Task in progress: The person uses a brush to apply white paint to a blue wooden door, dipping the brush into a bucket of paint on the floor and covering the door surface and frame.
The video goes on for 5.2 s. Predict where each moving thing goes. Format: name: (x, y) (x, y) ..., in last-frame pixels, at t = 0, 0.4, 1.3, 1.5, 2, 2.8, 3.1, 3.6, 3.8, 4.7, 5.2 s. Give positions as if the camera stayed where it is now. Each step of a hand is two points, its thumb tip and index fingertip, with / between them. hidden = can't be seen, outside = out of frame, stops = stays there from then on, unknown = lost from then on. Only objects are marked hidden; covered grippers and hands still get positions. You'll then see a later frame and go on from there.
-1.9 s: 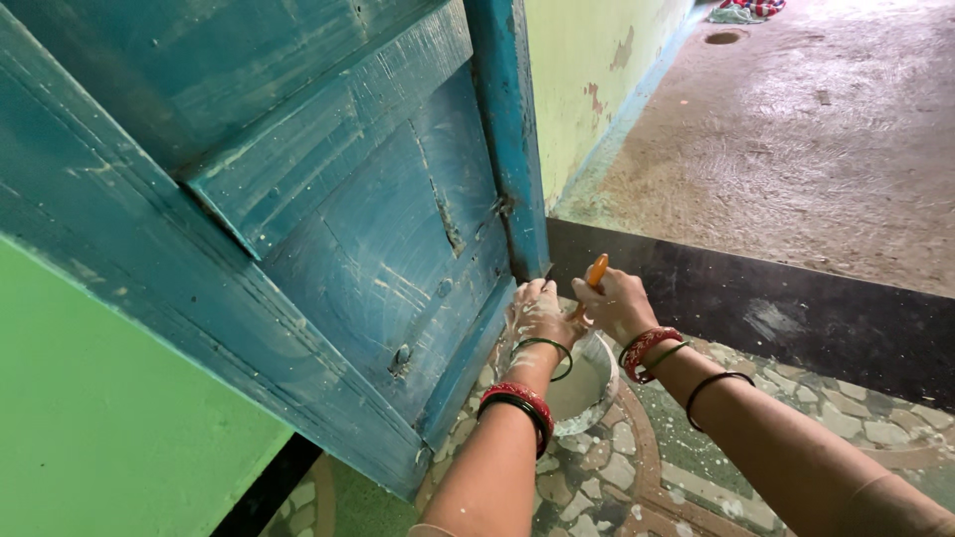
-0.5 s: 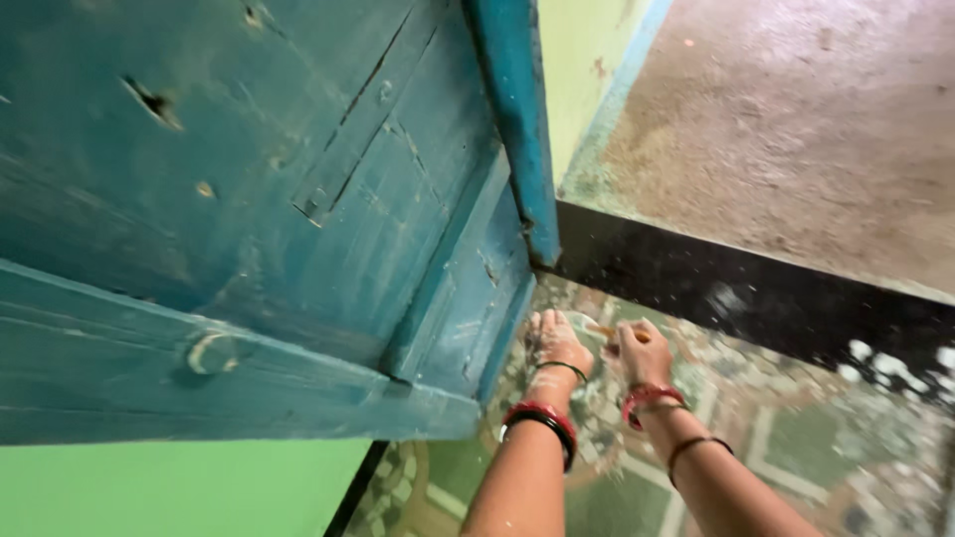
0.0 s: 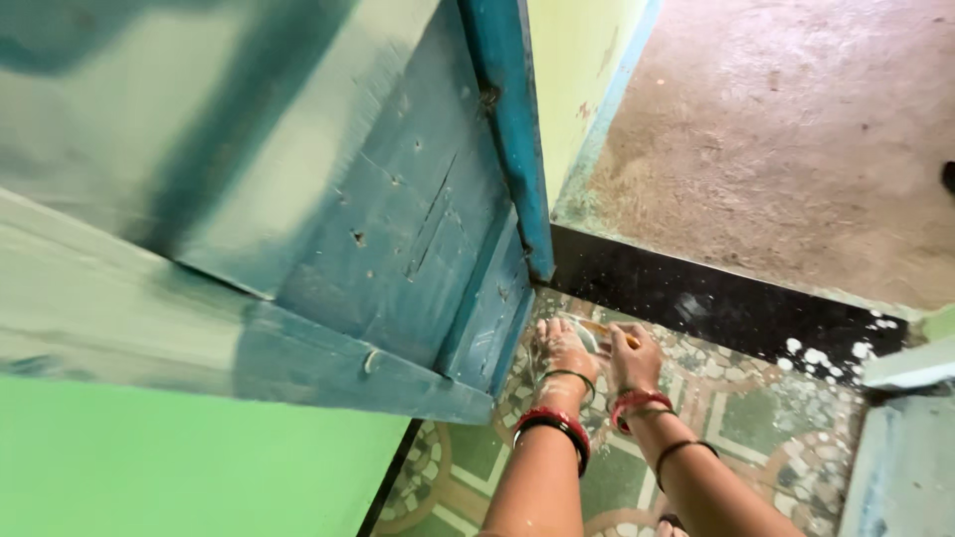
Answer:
paintbrush with orange handle: (601, 330) (620, 315) (621, 294) (619, 289) (626, 285) (666, 244) (686, 184) outside outside outside outside
left hand: (605, 358)/(564, 318) (611, 328)/(583, 297) (635, 297)/(577, 257) (624, 296)/(570, 251) (617, 282)/(575, 244) (661, 215)/(601, 204) (684, 146)/(616, 137) outside outside outside outside
right hand: (615, 327)/(610, 328) (641, 315)/(635, 317) (646, 292)/(644, 296) (644, 289)/(643, 295) (650, 278)/(647, 282) (684, 233)/(673, 240) (706, 162)/(686, 170) outside outside outside outside

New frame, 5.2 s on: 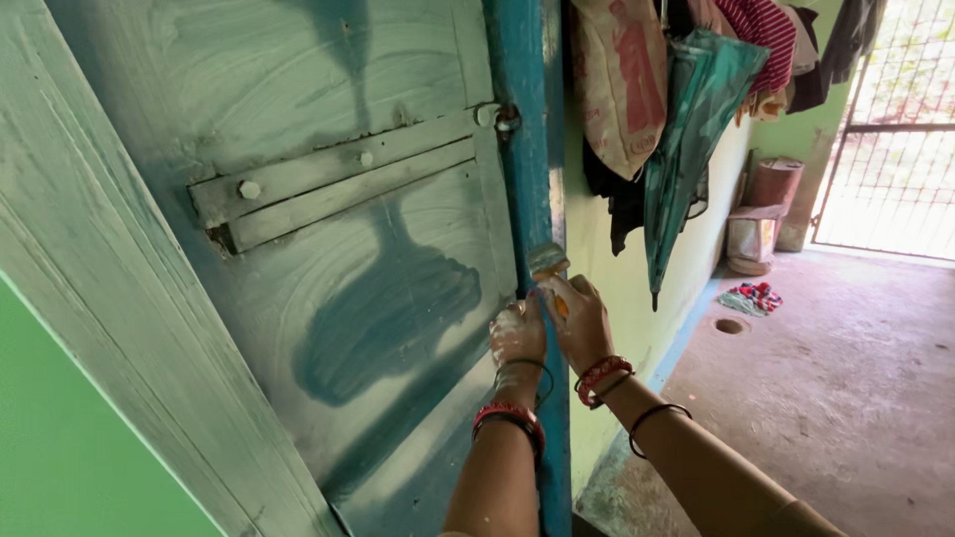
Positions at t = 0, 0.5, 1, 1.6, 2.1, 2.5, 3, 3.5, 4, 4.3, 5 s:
paintbrush with orange handle: (551, 277) (524, 281) (526, 294) (533, 305) (544, 357) (541, 327) (535, 330) (534, 336) (532, 329) (548, 381) (534, 318)
left hand: (532, 291)/(529, 308) (538, 300)/(532, 302) (531, 316)/(524, 315) (527, 322)/(527, 323) (545, 356)/(523, 353) (531, 335)/(527, 361) (533, 334)/(523, 351) (529, 338)/(523, 357) (531, 333)/(526, 354) (528, 346)/(523, 363) (538, 374)/(530, 349)
right hand: (548, 291)/(544, 282) (518, 340)/(518, 309) (523, 331)/(518, 330) (542, 338)/(529, 338) (547, 394)/(529, 392) (551, 363)/(540, 371) (554, 368)/(542, 375) (527, 400)/(544, 396) (534, 374)/(545, 379) (555, 413)/(559, 413) (533, 353)/(545, 358)

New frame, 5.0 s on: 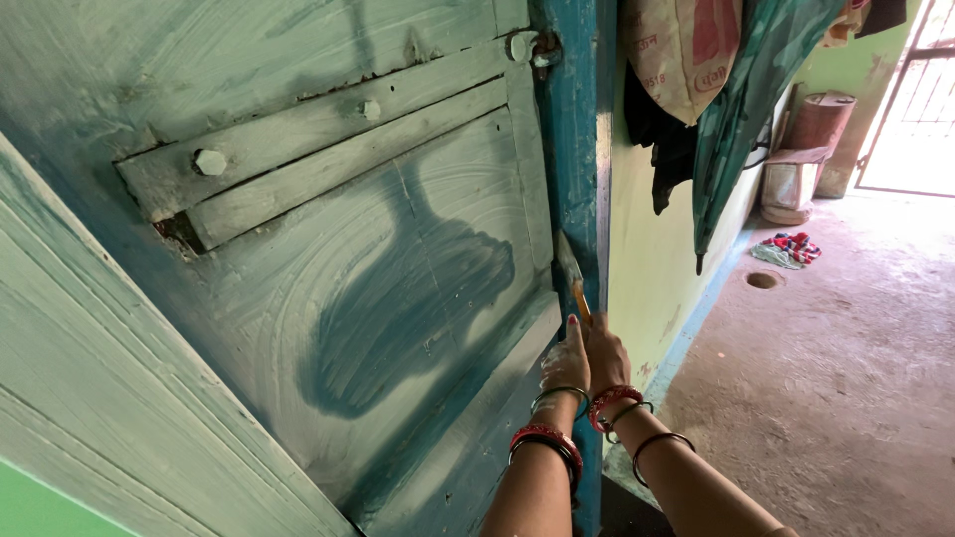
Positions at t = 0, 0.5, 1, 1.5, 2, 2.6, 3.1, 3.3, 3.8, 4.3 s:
paintbrush with orange handle: (576, 283) (573, 324) (590, 371) (586, 336) (576, 272) (587, 319) (587, 362) (576, 317) (576, 211) (574, 318)
left hand: (577, 345)/(567, 317) (578, 318)/(566, 335) (570, 332)/(565, 354) (575, 355)/(559, 337) (561, 336)/(539, 319) (535, 316)/(551, 343) (543, 323)/(545, 347) (560, 334)/(536, 313) (538, 318)/(559, 341) (554, 326)/(548, 344)
right hand: (576, 325)/(589, 330) (577, 389)/(586, 392) (571, 382)/(566, 396) (577, 334)/(569, 351) (565, 282)/(557, 298) (585, 350)/(574, 362) (584, 367)/(579, 382) (573, 311)/(563, 336) (573, 249)/(556, 259) (574, 350)/(571, 360)

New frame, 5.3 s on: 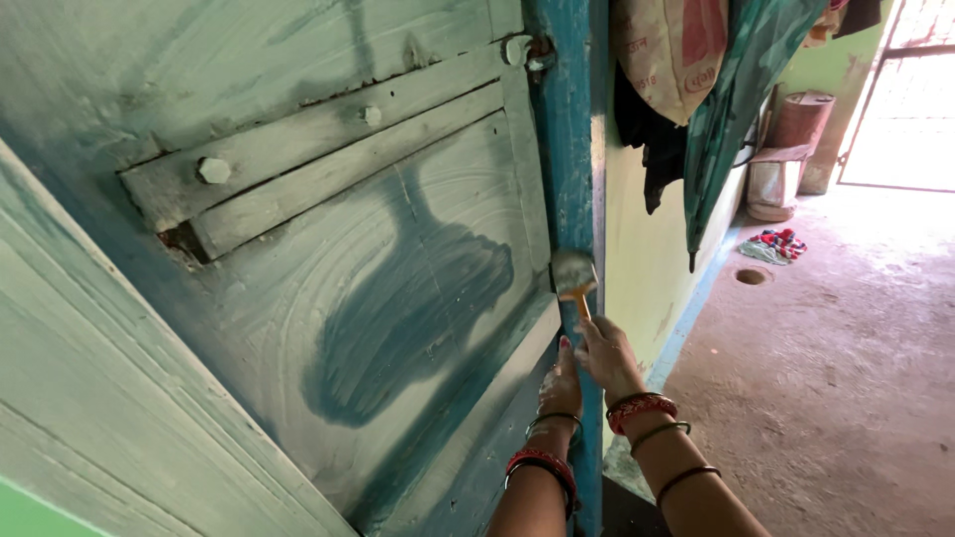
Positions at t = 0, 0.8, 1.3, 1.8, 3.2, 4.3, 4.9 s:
paintbrush with orange handle: (577, 291) (570, 337) (577, 379) (571, 315) (591, 384) (576, 271) (589, 373)
left hand: (574, 367)/(563, 336) (562, 337)/(566, 351) (557, 346)/(551, 359) (567, 370)/(555, 337) (561, 350)/(549, 348) (564, 373)/(556, 339) (553, 351)/(553, 366)
right hand: (584, 317)/(573, 327) (573, 386)/(588, 380) (588, 406)/(590, 411) (569, 339)/(586, 346) (596, 401)/(601, 417) (579, 309)/(564, 313) (596, 400)/(585, 411)

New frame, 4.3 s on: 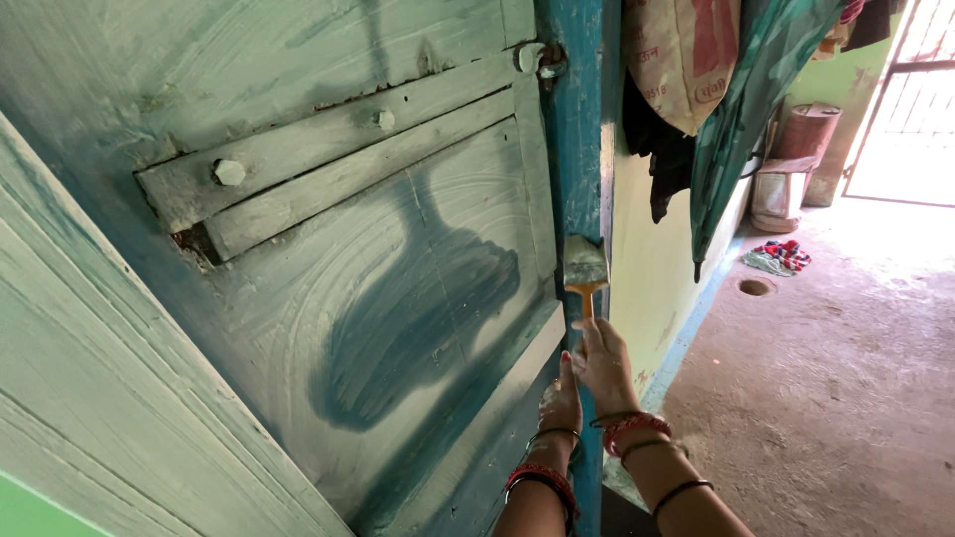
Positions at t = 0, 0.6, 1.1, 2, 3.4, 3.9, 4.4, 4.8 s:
paintbrush with orange handle: (586, 285) (594, 388) (597, 413) (579, 302) (581, 390) (589, 391) (595, 352) (610, 264)
left hand: (570, 387)/(563, 352) (560, 365)/(559, 379) (554, 366)/(555, 386) (560, 388)/(552, 358) (554, 365)/(550, 388) (557, 366)/(556, 384) (573, 379)/(565, 369) (580, 372)/(572, 371)
right hand: (588, 324)/(572, 327) (601, 415)/(590, 426) (595, 415)/(588, 434) (582, 331)/(568, 339) (592, 404)/(596, 415) (601, 415)/(604, 426) (587, 350)/(605, 375) (616, 277)/(630, 279)

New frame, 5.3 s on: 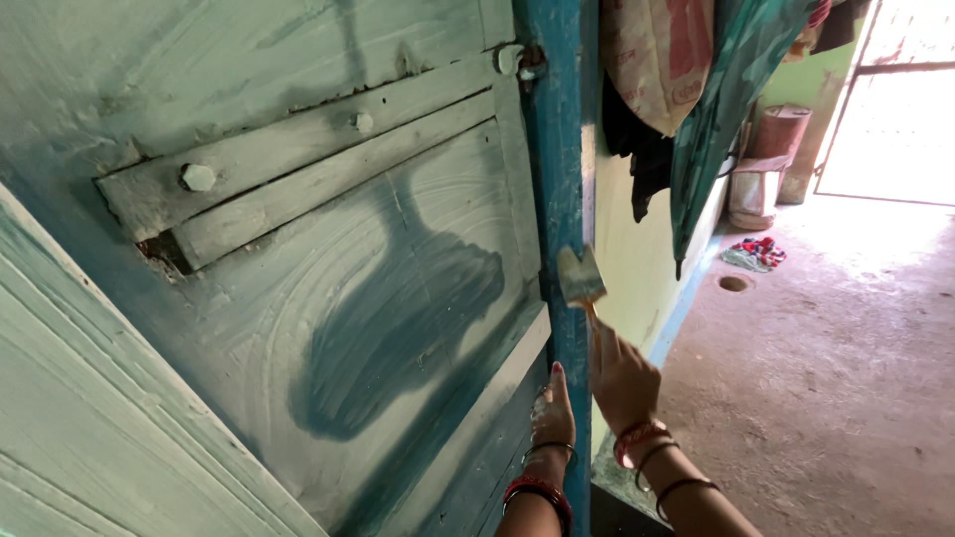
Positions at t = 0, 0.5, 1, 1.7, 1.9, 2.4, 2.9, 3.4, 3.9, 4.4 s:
paintbrush with orange handle: (586, 298) (591, 403) (574, 396) (562, 321) (562, 283) (574, 195) (594, 305) (593, 394) (580, 390) (569, 345)
left hand: (555, 375)/(550, 380) (554, 373)/(553, 387) (553, 375)/(548, 380) (568, 384)/(560, 349) (568, 361)/(561, 352) (575, 361)/(570, 329) (567, 380)/(563, 344) (575, 367)/(566, 364) (558, 372)/(543, 371) (542, 359)/(542, 361)
right hand: (595, 337)/(598, 320) (595, 429)/(600, 422) (574, 395)/(581, 405) (567, 326)/(568, 320) (570, 288)/(570, 285) (588, 214)/(589, 204) (615, 340)/(614, 335) (613, 410)/(604, 420) (564, 395)/(556, 396) (558, 351)/(549, 345)

